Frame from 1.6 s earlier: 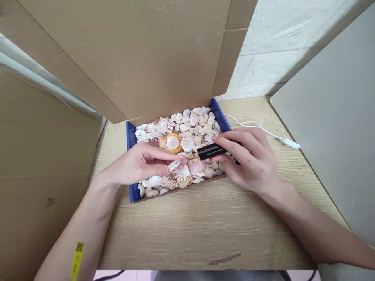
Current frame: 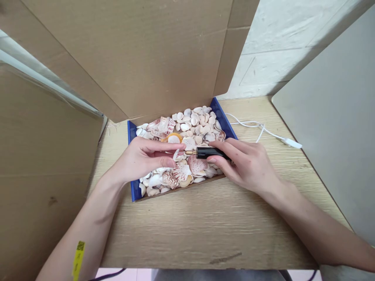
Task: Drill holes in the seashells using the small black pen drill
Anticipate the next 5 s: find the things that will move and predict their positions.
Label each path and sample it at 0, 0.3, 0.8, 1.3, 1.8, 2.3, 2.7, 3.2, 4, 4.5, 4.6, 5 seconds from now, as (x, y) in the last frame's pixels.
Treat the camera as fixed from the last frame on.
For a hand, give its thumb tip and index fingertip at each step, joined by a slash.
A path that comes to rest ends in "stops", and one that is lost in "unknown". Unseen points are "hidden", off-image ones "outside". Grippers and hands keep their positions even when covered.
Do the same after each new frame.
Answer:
black pen drill: (214, 153) (215, 154) (210, 155) (210, 153) (211, 151) (213, 148) (216, 146) (216, 147) (216, 149) (217, 146) (217, 146) (214, 151)
small white seashell: (176, 155) (176, 154) (178, 156) (178, 154) (177, 149) (174, 145) (172, 143) (173, 145) (174, 150) (177, 158) (177, 157) (177, 151)
left hand: (179, 162)/(183, 145) (180, 164)/(185, 146) (181, 166)/(188, 148) (181, 165)/(188, 145) (180, 156)/(185, 139) (178, 154)/(183, 139) (177, 148)/(182, 136) (178, 150)/(183, 138) (179, 154)/(185, 143) (182, 163)/(191, 153) (182, 163)/(190, 153) (180, 156)/(186, 144)
right hand: (210, 157)/(212, 148) (208, 159)/(211, 148) (206, 166)/(204, 146) (208, 161)/(205, 144) (208, 160)/(206, 142) (212, 156)/(210, 141) (214, 153)/(213, 140) (214, 154)/(212, 140) (211, 155)/(214, 143) (216, 152)/(216, 134) (214, 153)/(215, 134) (210, 159)/(213, 143)

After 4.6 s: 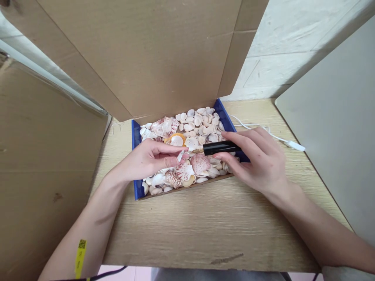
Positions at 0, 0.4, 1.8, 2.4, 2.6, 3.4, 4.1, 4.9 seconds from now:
black pen drill: (221, 147) (217, 151) (213, 155) (213, 157) (213, 156) (218, 149) stops
small white seashell: (180, 156) (181, 151) (182, 154) (182, 155) (182, 154) (176, 142) (178, 145) (180, 150)
left hand: (185, 162)/(194, 153) (184, 156)/(190, 144) (184, 163)/(192, 145) (184, 163)/(192, 147) (184, 163)/(192, 149) (180, 147)/(184, 138) (180, 148)/(185, 140) (183, 155)/(190, 147)
right hand: (218, 153)/(220, 134) (214, 159)/(217, 143) (209, 165)/(213, 147) (210, 166)/(213, 147) (209, 165)/(213, 147) (215, 156)/(219, 143) (215, 156)/(219, 144) (219, 149)/(218, 141)

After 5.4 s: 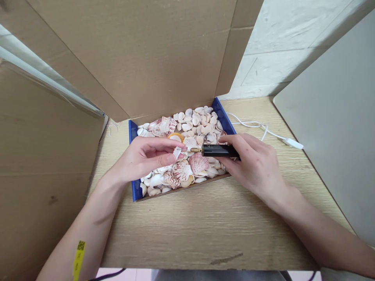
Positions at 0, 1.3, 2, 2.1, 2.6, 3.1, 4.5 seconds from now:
black pen drill: (220, 151) (218, 146) (218, 147) (218, 146) (220, 150) (219, 149) (213, 157)
small white seashell: (177, 152) (175, 145) (176, 150) (177, 150) (177, 156) (177, 150) (183, 158)
left hand: (179, 158)/(188, 148) (177, 151)/(182, 140) (178, 153)/(185, 144) (179, 155)/(187, 146) (178, 162)/(187, 149) (179, 155)/(186, 144) (184, 166)/(193, 151)
right hand: (216, 152)/(220, 144) (214, 153)/(213, 139) (215, 153)/(214, 139) (216, 153)/(214, 138) (218, 155)/(217, 145) (214, 155)/(215, 143) (208, 166)/(210, 150)

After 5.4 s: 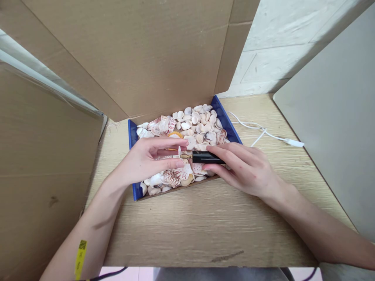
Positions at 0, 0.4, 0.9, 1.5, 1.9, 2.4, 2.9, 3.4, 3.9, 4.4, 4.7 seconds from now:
black pen drill: (211, 158) (213, 153) (218, 149) (218, 149) (217, 149) (216, 147) (216, 151) (217, 147) stops
small white seashell: (179, 152) (179, 150) (174, 146) (175, 149) (174, 151) (174, 150) (173, 147) (174, 149) (175, 151) stops
left hand: (185, 164)/(190, 143) (183, 159)/(184, 143) (176, 150)/(182, 138) (176, 149)/(187, 143) (175, 150)/(186, 146) (176, 153)/(184, 142) (176, 147)/(183, 141) (177, 149)/(184, 142) (179, 152)/(185, 151) (180, 152)/(186, 152) (178, 155)/(186, 153)
right hand: (207, 167)/(209, 149) (210, 162)/(212, 146) (213, 156)/(215, 144) (214, 155)/(215, 143) (214, 156)/(215, 142) (212, 154)/(212, 142) (208, 159)/(213, 142) (211, 155)/(215, 141) (214, 153)/(217, 140) stops

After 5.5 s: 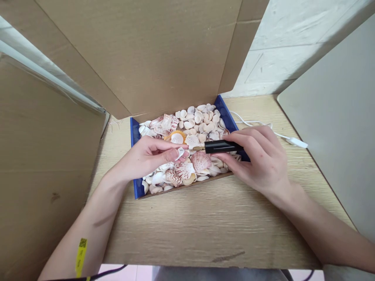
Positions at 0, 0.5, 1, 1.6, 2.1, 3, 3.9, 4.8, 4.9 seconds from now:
black pen drill: (223, 146) (222, 150) (223, 150) (220, 154) (213, 155) (213, 155) (218, 149) (221, 146) (221, 146)
left hand: (183, 154)/(189, 150) (184, 156)/(191, 148) (184, 161)/(192, 153) (185, 161)/(193, 150) (185, 163)/(193, 147) (186, 158)/(192, 142) (184, 150)/(189, 142) (179, 146)/(191, 141) (179, 146)/(191, 142)
right hand: (218, 153)/(221, 141) (213, 157)/(221, 146) (218, 156)/(224, 144) (211, 162)/(220, 148) (210, 165)/(209, 146) (211, 163)/(211, 145) (216, 157)/(214, 141) (219, 154)/(218, 139) (219, 153)/(219, 139)

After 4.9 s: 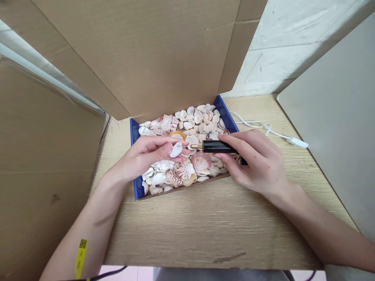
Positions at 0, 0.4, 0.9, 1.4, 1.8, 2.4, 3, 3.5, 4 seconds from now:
black pen drill: (220, 147) (222, 146) (221, 151) (222, 146) (224, 142) (225, 140) (225, 140) (224, 141) (222, 144)
small white seashell: (176, 149) (180, 155) (180, 152) (180, 147) (170, 134) (181, 126) stops
brown-striped scallop shell: (173, 179) (173, 179) (173, 179) (173, 179) (173, 179) (173, 179) (173, 179) (173, 178) (170, 141)
left hand: (178, 147)/(190, 143) (182, 158)/(191, 149) (183, 157)/(190, 145) (183, 152)/(189, 140) (175, 137)/(178, 126) (176, 140)/(180, 126) (177, 175)/(186, 174) (173, 178)/(181, 181) (175, 141)/(181, 140)
right hand: (219, 153)/(218, 139) (220, 152)/(222, 137) (213, 159)/(220, 145) (215, 154)/(221, 140) (218, 149)/(223, 137) (218, 147)/(224, 136) (218, 147)/(224, 137) (217, 147)/(223, 137) (216, 151)/(221, 138)

